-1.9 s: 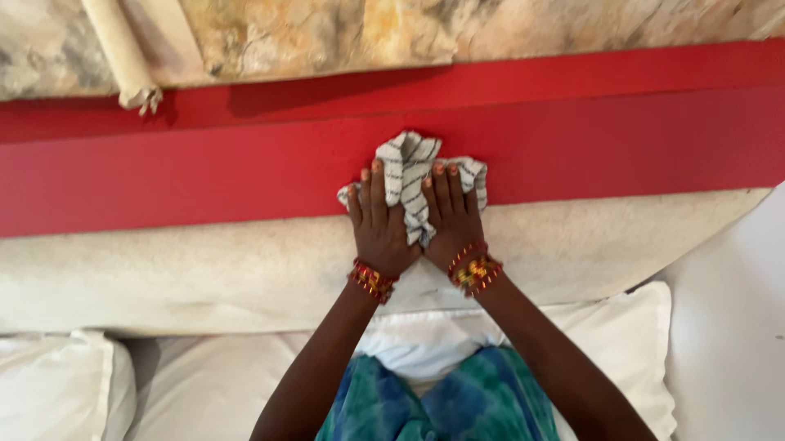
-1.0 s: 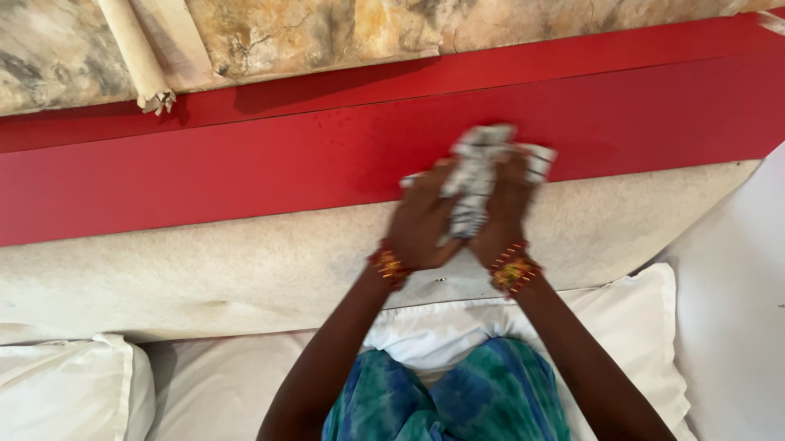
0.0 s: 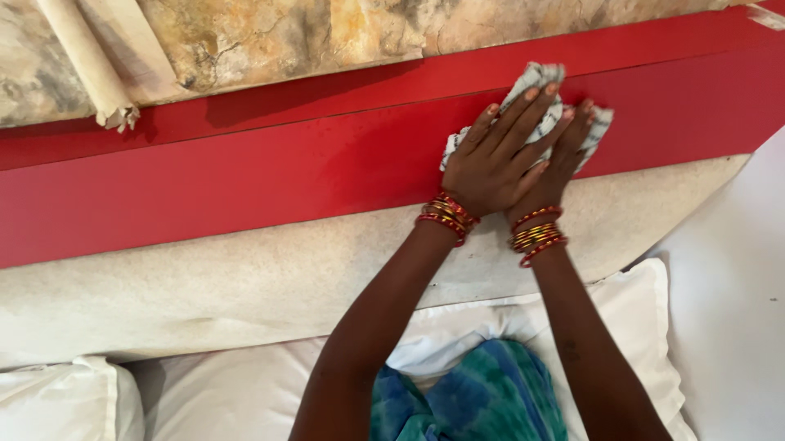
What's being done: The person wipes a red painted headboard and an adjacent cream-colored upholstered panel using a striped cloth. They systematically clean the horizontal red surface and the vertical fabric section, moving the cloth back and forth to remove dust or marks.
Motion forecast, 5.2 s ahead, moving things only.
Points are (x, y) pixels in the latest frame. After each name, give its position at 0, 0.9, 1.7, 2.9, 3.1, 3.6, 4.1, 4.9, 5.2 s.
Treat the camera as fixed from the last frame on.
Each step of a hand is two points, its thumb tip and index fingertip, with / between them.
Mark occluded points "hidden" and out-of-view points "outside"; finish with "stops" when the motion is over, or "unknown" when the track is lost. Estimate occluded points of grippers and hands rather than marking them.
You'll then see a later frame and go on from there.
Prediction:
white cloth with dark stripes: (535, 123) (491, 114) (361, 130) outside outside outside outside (701, 91) outside
left hand: (551, 161)/(564, 115) (505, 110)/(482, 60) (350, 118)/(326, 82) outside outside outside (780, 161)/outside (697, 137)/(732, 56) outside
right hand: (506, 146)/(577, 116) (494, 102)/(502, 65) (353, 141)/(346, 85) outside outside outside (728, 110)/outside (637, 112)/(752, 69) outside

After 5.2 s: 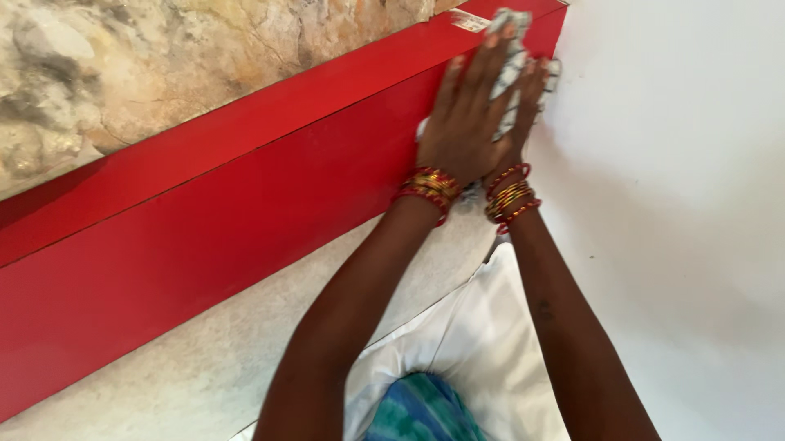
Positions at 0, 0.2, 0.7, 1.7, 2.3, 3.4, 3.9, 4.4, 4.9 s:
white cloth with dark stripes: (505, 83) (527, 83) (499, 147) (185, 276) (218, 298) (4, 431) outside outside (136, 280)
left hand: (524, 124)/(522, 55) (531, 127)/(541, 62) (501, 188)/(507, 156) (236, 286)/(163, 279) (233, 319)/(207, 294) outside outside outside (183, 286)/(134, 266)
right hand: (470, 107)/(533, 70) (478, 117)/(527, 82) (470, 182)/(512, 144) (469, 359)/(439, 306) (437, 370)/(413, 322) (222, 348)/(177, 321) (230, 350)/(188, 309) (268, 369)/(218, 332) (269, 365)/(222, 317)

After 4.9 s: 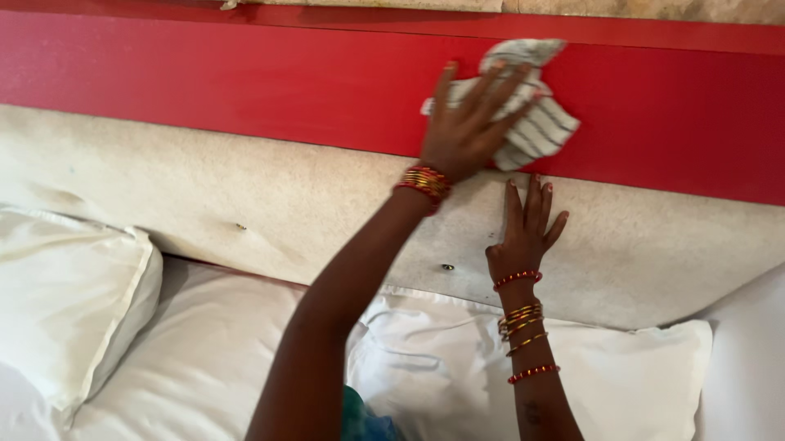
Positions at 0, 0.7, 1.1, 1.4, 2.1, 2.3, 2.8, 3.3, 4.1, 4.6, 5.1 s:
white cloth with dark stripes: (515, 108) (364, 112) (364, 107) (246, 85) (462, 106) (372, 77) (214, 65) (361, 85) (421, 118) (257, 61) (224, 85)
left hand: (526, 137)/(536, 94) (365, 133)/(346, 87) (347, 114)/(358, 83) (233, 90)/(204, 62) (469, 115)/(485, 96) (371, 73)/(385, 50) (204, 65)/(172, 32) (356, 86)/(369, 62) (417, 115)/(430, 90) (251, 70)/(235, 29) (237, 97)/(192, 68)
right hand: (503, 244)/(512, 182) (469, 253)/(495, 209) (499, 238)/(528, 200) (513, 223)/(565, 176) (508, 224)/(532, 164) (502, 226)/(528, 165) (504, 226)/(536, 163) (506, 225)/(541, 159) (509, 218)/(540, 158) (503, 215)/(534, 161) (513, 219)/(538, 162)

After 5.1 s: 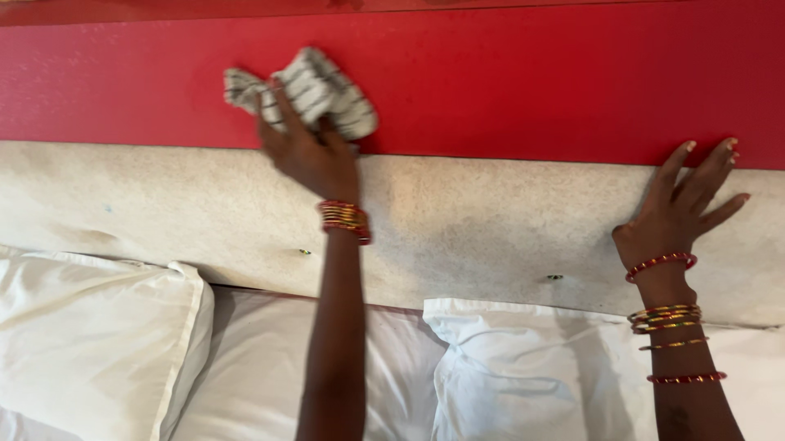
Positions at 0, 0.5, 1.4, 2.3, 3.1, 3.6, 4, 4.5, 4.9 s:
white cloth with dark stripes: (307, 98) (660, 129) (377, 93) (443, 104) (678, 119) outside outside outside outside
left hand: (317, 110)/(274, 82) (695, 161)/(712, 124) (387, 95)/(351, 66) (458, 118)/(422, 96) (678, 137)/(732, 103) outside outside outside (744, 91)/outside
right hand: (644, 216)/(691, 149) (621, 204)/(680, 153) (643, 217)/(701, 147) (661, 223)/(718, 135) (766, 219)/outside outside outside (771, 206)/(773, 118) outside

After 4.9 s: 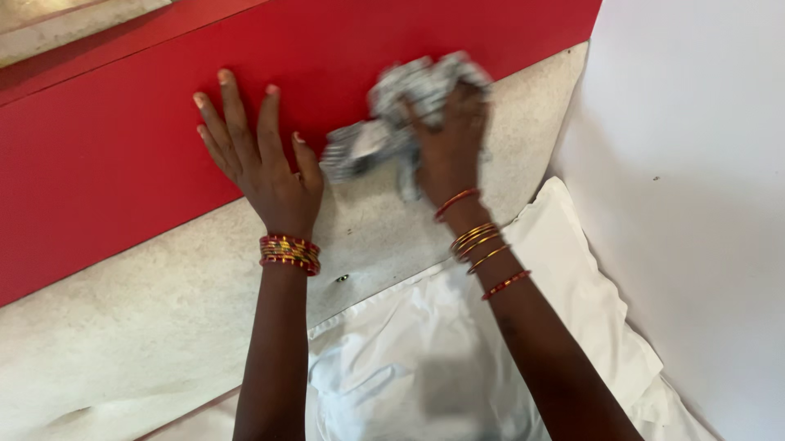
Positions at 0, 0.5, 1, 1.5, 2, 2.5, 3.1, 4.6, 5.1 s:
white cloth with dark stripes: (415, 113) (504, 116) (425, 166) (562, 104) (526, 173) (518, 140) (532, 196) (469, 217) (489, 151)
left hand: (291, 137)/(280, 94) (293, 142)/(250, 100) (311, 148)/(265, 105) unknown
right hand: (421, 147)/(403, 92) (482, 127)/(480, 114) (389, 161)/(383, 147) (567, 67)/(569, 73) (529, 157)/(526, 163) (509, 117)/(544, 96) (537, 183)/(554, 175) (479, 206)/(494, 199) (481, 140)/(520, 121)

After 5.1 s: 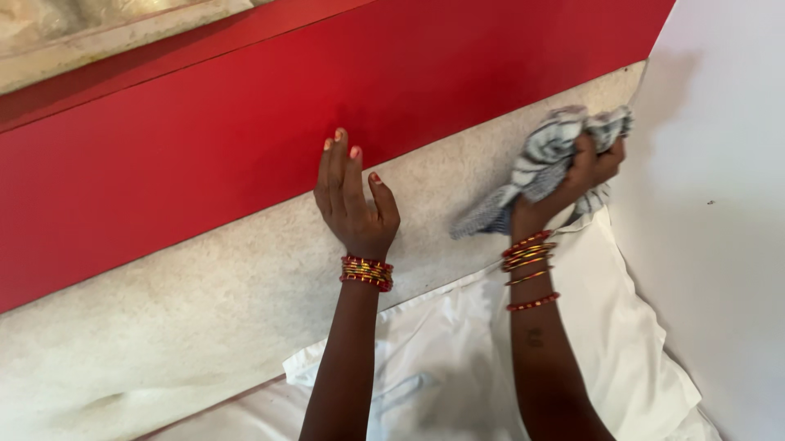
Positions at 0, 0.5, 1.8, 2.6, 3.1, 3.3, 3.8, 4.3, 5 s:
white cloth with dark stripes: (558, 165) (459, 205) (488, 255) (464, 262) (501, 283) (496, 286) (236, 227) (428, 209) (147, 317)
left hand: (367, 170)/(355, 145) (377, 174)/(355, 150) (402, 179)/(404, 158) (429, 199)/(436, 187) (514, 313)/(504, 236) (502, 305)/(498, 244) (262, 231)/(215, 205) (441, 225)/(456, 198) (158, 327)/(128, 292)
right hand: (550, 154)/(596, 137) (405, 210)/(411, 211) (488, 251)/(504, 244) (465, 261)/(499, 242) (515, 258)/(497, 225) (506, 249)/(493, 216) (477, 191)/(479, 137) (449, 180)/(465, 151) (461, 211)/(447, 168)

